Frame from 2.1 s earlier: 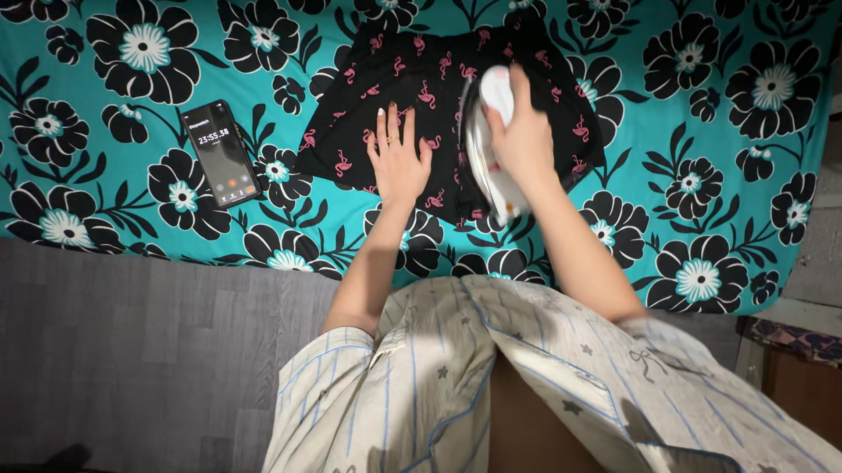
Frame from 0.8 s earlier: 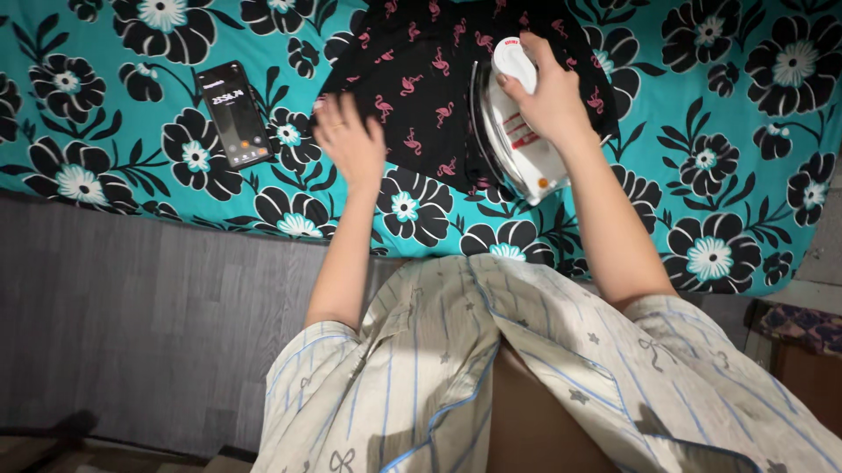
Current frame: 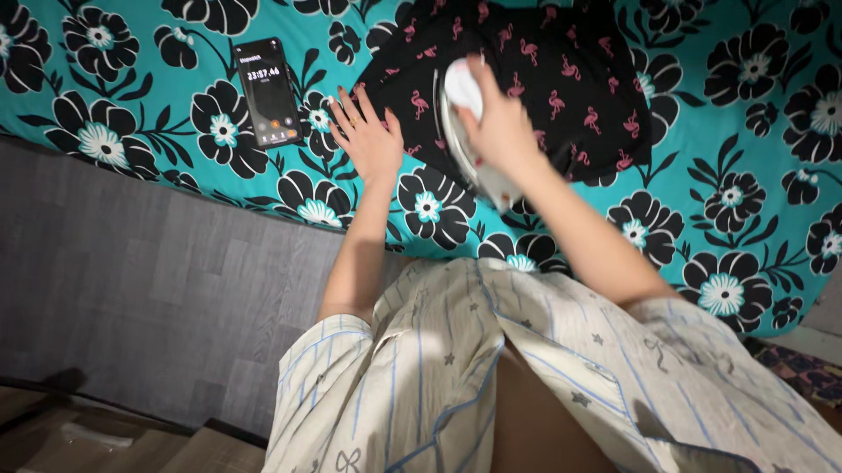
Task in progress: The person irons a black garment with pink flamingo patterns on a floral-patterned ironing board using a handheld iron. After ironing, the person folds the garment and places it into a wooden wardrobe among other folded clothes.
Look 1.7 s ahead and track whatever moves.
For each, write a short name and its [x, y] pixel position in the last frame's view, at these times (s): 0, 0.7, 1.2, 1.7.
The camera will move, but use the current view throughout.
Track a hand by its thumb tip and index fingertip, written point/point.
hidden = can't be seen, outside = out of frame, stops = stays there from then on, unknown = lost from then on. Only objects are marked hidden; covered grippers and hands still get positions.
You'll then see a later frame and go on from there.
white and silver clothes iron: [474, 137] [452, 140] [423, 125] [380, 104]
left hand: [385, 110]/[357, 86] [354, 112]/[339, 110] [332, 124]/[323, 117] [326, 130]/[314, 122]
right hand: [459, 105]/[473, 53] [437, 101]/[451, 51] [403, 103]/[413, 54] [352, 86]/[351, 39]

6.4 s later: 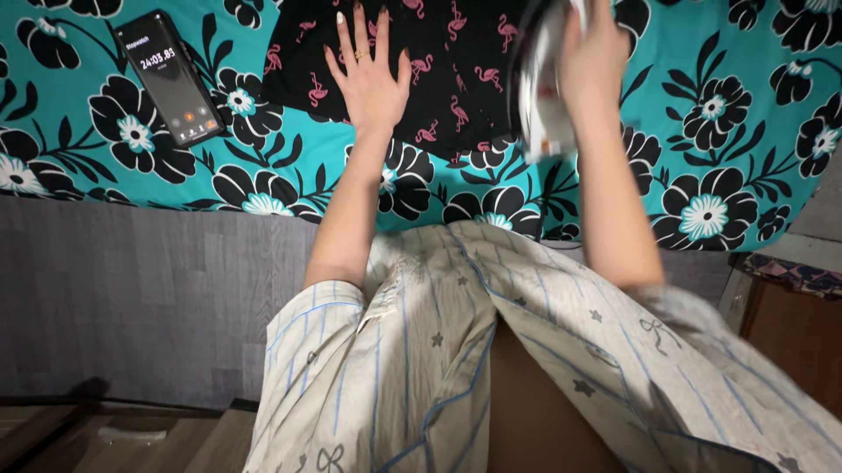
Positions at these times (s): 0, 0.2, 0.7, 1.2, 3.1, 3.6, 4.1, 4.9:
white and silver clothes iron: [550, 76] [556, 78] [569, 99] [586, 63] [557, 61] [522, 126] [493, 54] [484, 69]
right hand: [572, 15]/[586, 2] [591, 19]/outside [600, 59]/[622, 20] [627, 24]/[639, 13] [573, 5]/outside [515, 85]/[527, 35] outside [473, 24]/outside

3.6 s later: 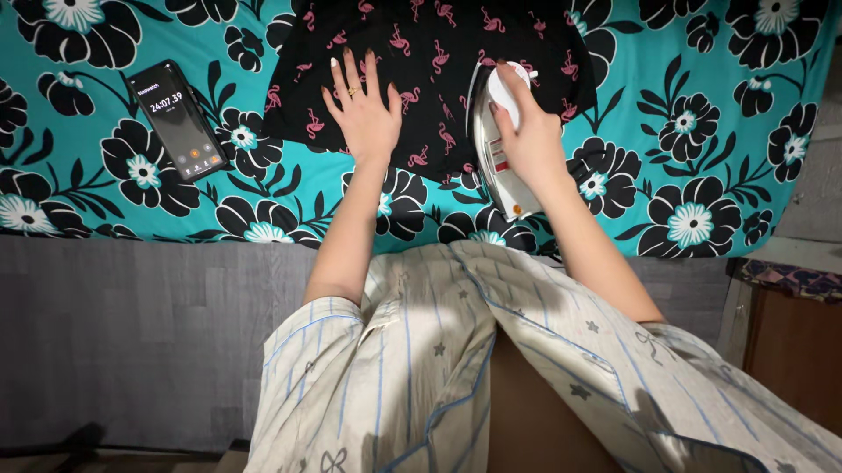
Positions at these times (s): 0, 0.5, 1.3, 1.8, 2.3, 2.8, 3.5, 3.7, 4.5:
white and silver clothes iron: [505, 142] [474, 79] [466, 93] [459, 75] [474, 132] [446, 121] [390, 91] [404, 138] [390, 152]
left hand: [388, 87]/[366, 51] [386, 85]/[364, 49] [385, 85]/[363, 50] [386, 87]/[364, 52] [333, 119]/[296, 91] [327, 123]/[292, 95] [324, 121]/[293, 94] [304, 127]/[292, 100] [295, 131]/[276, 107]
right hand: [496, 105]/[502, 60] [463, 19]/outside [453, 53]/[452, 6] [442, 15]/outside [460, 106]/[447, 59] [426, 91]/[413, 42] [360, 50]/[351, 5] [383, 117]/[365, 71] [367, 128]/[344, 81]

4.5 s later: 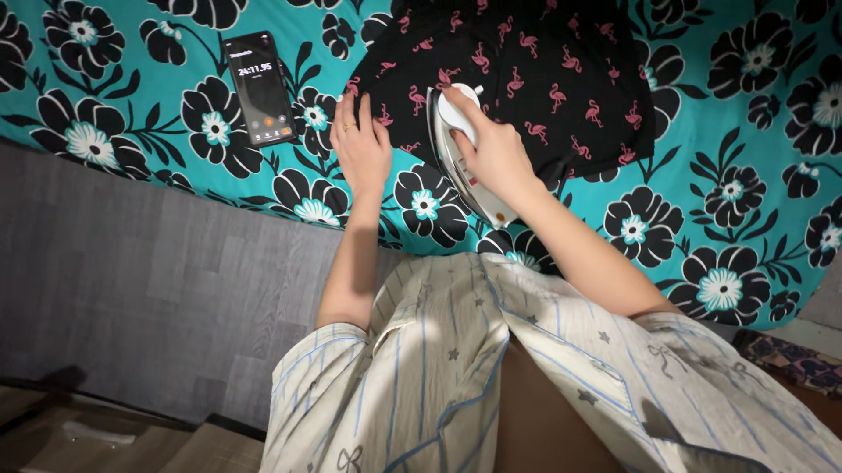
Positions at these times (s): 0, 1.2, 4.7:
white and silver clothes iron: [470, 156] [414, 121] [572, 120]
left hand: [374, 120]/[363, 95] [350, 122]/[335, 108] [466, 113]/[458, 76]
right hand: [453, 130]/[447, 82] [399, 96]/[379, 47] [605, 61]/[612, 52]

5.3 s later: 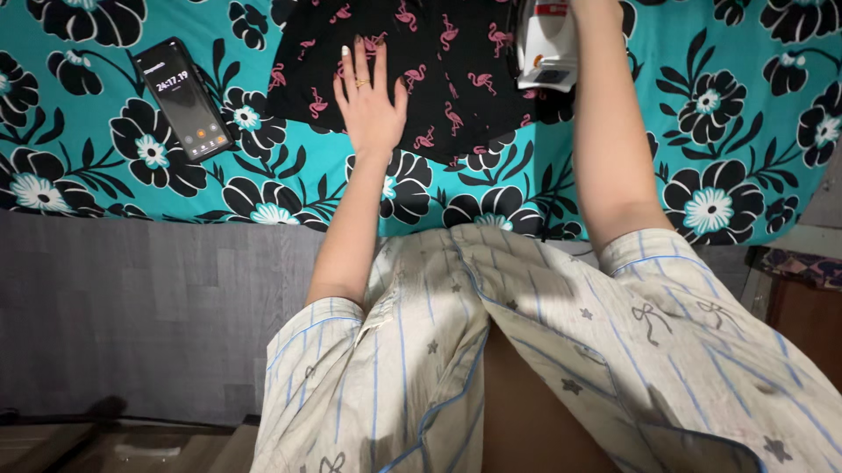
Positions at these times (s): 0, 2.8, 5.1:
white and silver clothes iron: [546, 33] hidden [382, 133]
left hand: [398, 81]/[379, 43] [418, 116]/[397, 74] [272, 124]/[264, 127]

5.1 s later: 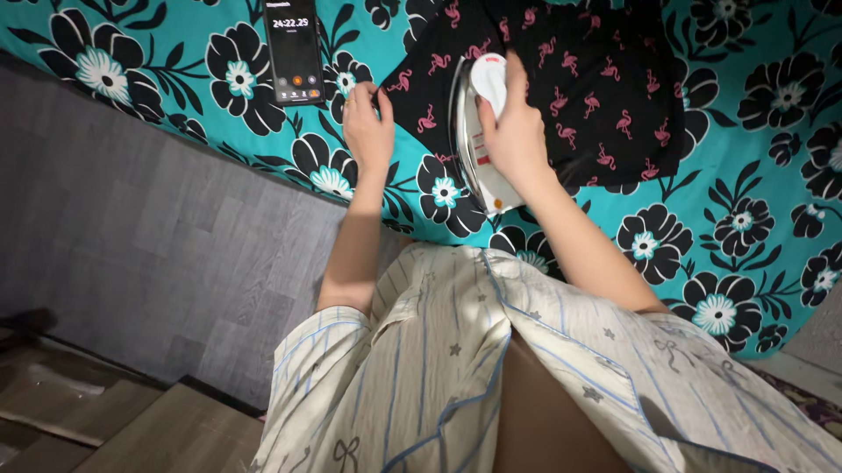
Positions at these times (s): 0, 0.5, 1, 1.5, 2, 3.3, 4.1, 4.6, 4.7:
white and silver clothes iron: [485, 137] [465, 90] [418, 76] [411, 114] [498, 154] [745, 115] [746, 133] stops
black shorts with pink flamingos: [542, 89] [542, 89] [542, 89] [542, 89] [542, 89] [571, 127] [545, 134] [536, 134] [532, 137]
left hand: [380, 90]/[372, 90] [369, 89]/[366, 91] [343, 102]/[340, 93] [335, 113]/[336, 106] [354, 106]/[351, 100] [533, 100]/[523, 88] [505, 147]/[500, 128] [490, 154]/[486, 130] [489, 156]/[484, 131]
right hand: [485, 95]/[516, 46] [452, 74]/[470, 16] [397, 33]/outside [392, 89]/[398, 33] [510, 137]/[525, 95] [727, 144]/[776, 160] [547, 176]/[560, 142] [527, 179]/[540, 154] [525, 180]/[539, 155]

